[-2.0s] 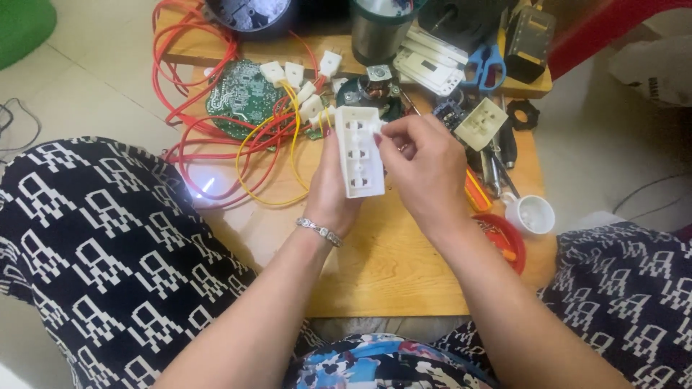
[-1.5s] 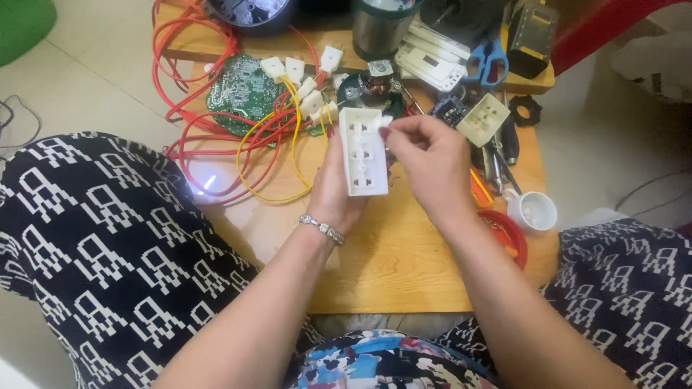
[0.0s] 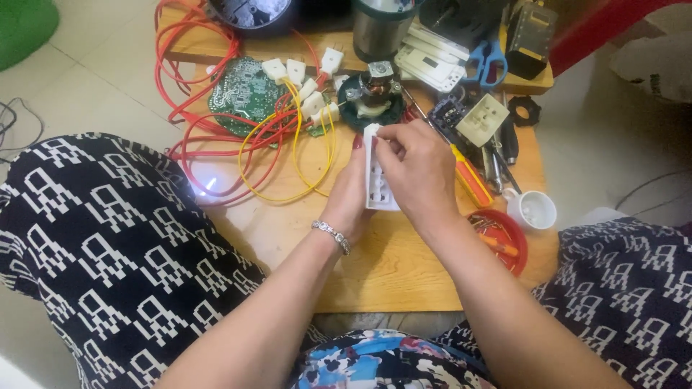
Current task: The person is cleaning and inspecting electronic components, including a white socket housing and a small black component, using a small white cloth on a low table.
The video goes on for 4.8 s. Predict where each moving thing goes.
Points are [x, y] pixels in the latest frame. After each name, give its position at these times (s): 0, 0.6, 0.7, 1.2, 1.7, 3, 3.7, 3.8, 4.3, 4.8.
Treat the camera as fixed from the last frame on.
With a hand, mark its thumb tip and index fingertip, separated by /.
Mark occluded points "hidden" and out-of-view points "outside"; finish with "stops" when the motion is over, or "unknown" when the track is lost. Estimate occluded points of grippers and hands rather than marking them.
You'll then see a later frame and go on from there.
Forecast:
white socket housing: [377, 170] [374, 161] [373, 161] [377, 166] [380, 176] [389, 179] [378, 173] [378, 171] [381, 186] [392, 180]
small white cloth: [372, 131] [380, 127] [379, 130] [373, 128] [378, 136] hidden [384, 154] [383, 151] [386, 152] [401, 148]
left hand: [362, 136]/[385, 151] [358, 124]/[381, 141] [354, 129]/[375, 145] [362, 126]/[383, 144] [377, 139]/[386, 155] [392, 147]/[391, 138] [370, 146]/[391, 165] [369, 144]/[389, 161] [378, 153]/[382, 147] [393, 154]/[398, 153]
right hand: [378, 143]/[379, 138] [386, 136]/[386, 131] [384, 143]/[387, 136] [382, 140]/[380, 133] [384, 150]/[385, 144] [402, 153]/[401, 146] [386, 161]/[379, 144] [388, 160]/[380, 142] [397, 158]/[385, 140] [401, 152]/[403, 146]

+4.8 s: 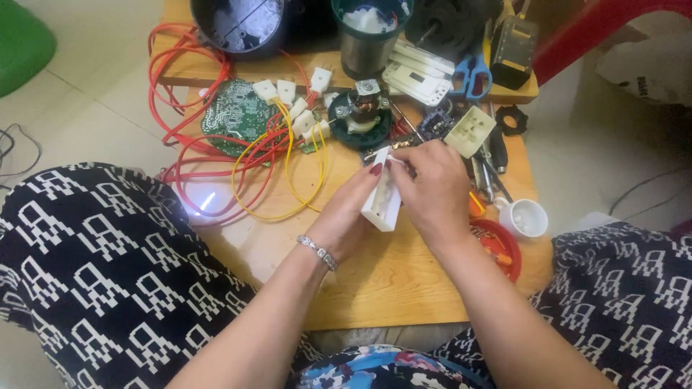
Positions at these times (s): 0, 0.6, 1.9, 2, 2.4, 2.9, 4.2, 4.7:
white socket housing: [384, 191] [389, 191] [387, 191] [385, 190] [385, 193] [386, 195] [383, 185] [382, 177]
left hand: [383, 166]/[389, 164] [390, 169]/[386, 162] [393, 172]/[386, 161] [390, 172]/[384, 160] [390, 175]/[383, 163] [395, 176]/[386, 163] [389, 167]/[378, 153] [379, 161]/[375, 150]
right hand: [391, 164]/[393, 158] [403, 168]/[402, 165] [401, 170]/[401, 163] [397, 172]/[396, 163] [399, 177]/[393, 164] [401, 174]/[402, 166] [397, 176]/[394, 157] [405, 160]/[403, 147]

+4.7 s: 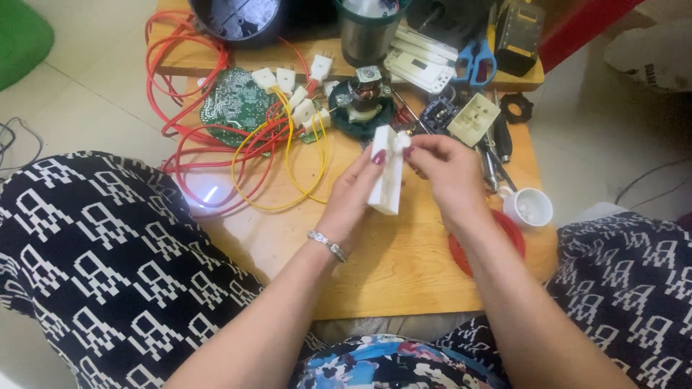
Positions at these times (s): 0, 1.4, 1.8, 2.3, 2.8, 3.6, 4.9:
white socket housing: [386, 170] [376, 160] [374, 168] [365, 157] [374, 163] [374, 167] [357, 140]
small white cloth: [401, 142] [385, 146] [373, 143] [392, 138] [382, 146] hidden [368, 161]
left hand: [383, 153]/[379, 142] [358, 144]/[372, 136] [360, 150]/[375, 152] [342, 128]/[371, 133] [358, 148]/[371, 145] [372, 150]/[370, 136] [334, 131]/[356, 128]
right hand: [409, 153]/[407, 139] [390, 156]/[388, 146] [380, 153]/[376, 145] [402, 150]/[400, 140] [384, 156]/[384, 155] [376, 156]/[380, 154] [371, 169]/[371, 159]

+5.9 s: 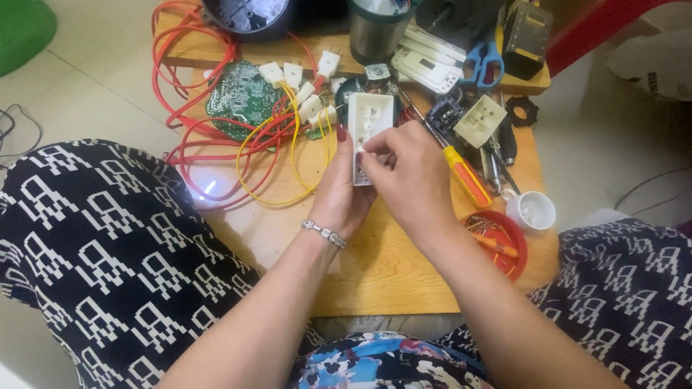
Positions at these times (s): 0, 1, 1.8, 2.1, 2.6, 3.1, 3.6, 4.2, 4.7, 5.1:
white socket housing: [369, 135] [366, 147] [389, 156] [373, 143] [375, 143] [387, 150] [382, 153] [386, 159] [386, 155] [382, 152]
small white cloth: [362, 150] [385, 146] [403, 122] [385, 154] [390, 133] [395, 123] [398, 128] [402, 134] [390, 146] [380, 155]
left hand: [341, 121]/[369, 129] [340, 131]/[367, 133] [388, 145]/[384, 133] [363, 132]/[363, 124] [364, 130]/[369, 122] [378, 136]/[381, 129] [377, 141]/[379, 133] [383, 147]/[381, 138] [382, 144]/[379, 136] [382, 140]/[378, 134]
right hand: [364, 160]/[367, 151] [386, 160]/[391, 155] [404, 134]/[406, 129] [389, 159]/[390, 148] [399, 149]/[396, 122] [402, 128]/[402, 120] [395, 146]/[392, 140] [400, 145]/[408, 128] [399, 143]/[399, 131] [399, 148]/[396, 136]

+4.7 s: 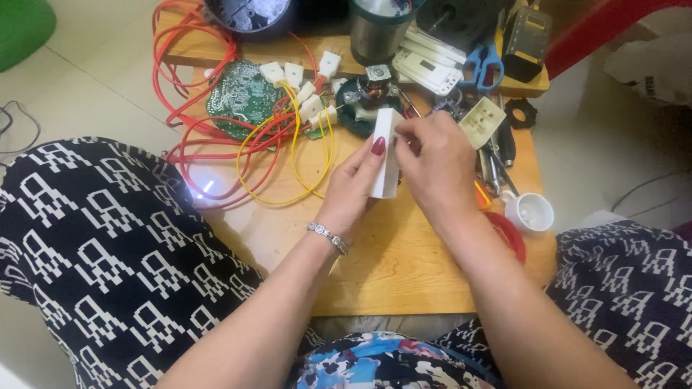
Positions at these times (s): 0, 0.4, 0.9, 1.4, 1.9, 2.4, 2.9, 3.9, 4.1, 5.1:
white socket housing: [386, 153] [383, 151] [364, 139] [364, 137] [363, 137] [361, 137] [363, 142] [371, 149] [366, 148] [370, 138]
small white cloth: [390, 144] [380, 154] [369, 165] [368, 157] [370, 155] [368, 150] [356, 146] [375, 132] [374, 142] hidden
left hand: [383, 142]/[379, 134] [382, 138]/[378, 133] [355, 124]/[363, 131] [338, 130]/[365, 134] [338, 123]/[369, 131] [329, 124]/[366, 127] [334, 134]/[367, 137] [347, 133]/[374, 143] [335, 131]/[369, 138] [360, 138]/[363, 126]
right hand: [399, 141]/[399, 130] [400, 146]/[396, 135] [373, 175]/[373, 166] [370, 168]/[373, 162] [375, 164]/[373, 156] [380, 155]/[374, 146] [360, 155]/[359, 146] [382, 142]/[383, 137] [384, 146]/[383, 139] [371, 179]/[369, 172]

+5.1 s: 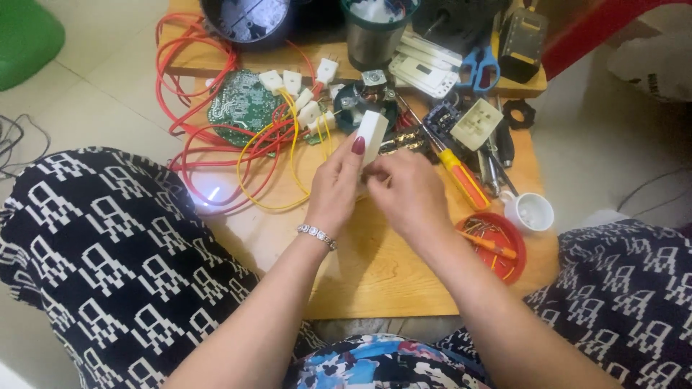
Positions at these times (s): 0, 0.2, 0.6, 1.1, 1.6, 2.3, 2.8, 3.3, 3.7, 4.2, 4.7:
white socket housing: [370, 140] [375, 145] [382, 154] [392, 167] [390, 178] [389, 202] [388, 202] [385, 205] [383, 204] [386, 195] [397, 182]
left hand: [360, 140]/[363, 129] [367, 143]/[369, 130] [372, 155]/[376, 137] [375, 163]/[383, 169] [379, 171]/[387, 175] [383, 177]/[386, 170] [381, 182]/[382, 170] [381, 183]/[383, 171] [376, 181]/[377, 171] [389, 178]/[386, 162] [396, 186]/[394, 160]
right hand: [372, 181]/[370, 174] [369, 193]/[368, 186] [365, 197]/[368, 196] [386, 186]/[385, 178] [383, 188]/[383, 182] [392, 184]/[394, 178] [385, 194]/[386, 187] [386, 194]/[384, 185] [384, 199]/[381, 191] [391, 202]/[391, 196] [396, 203]/[397, 194]

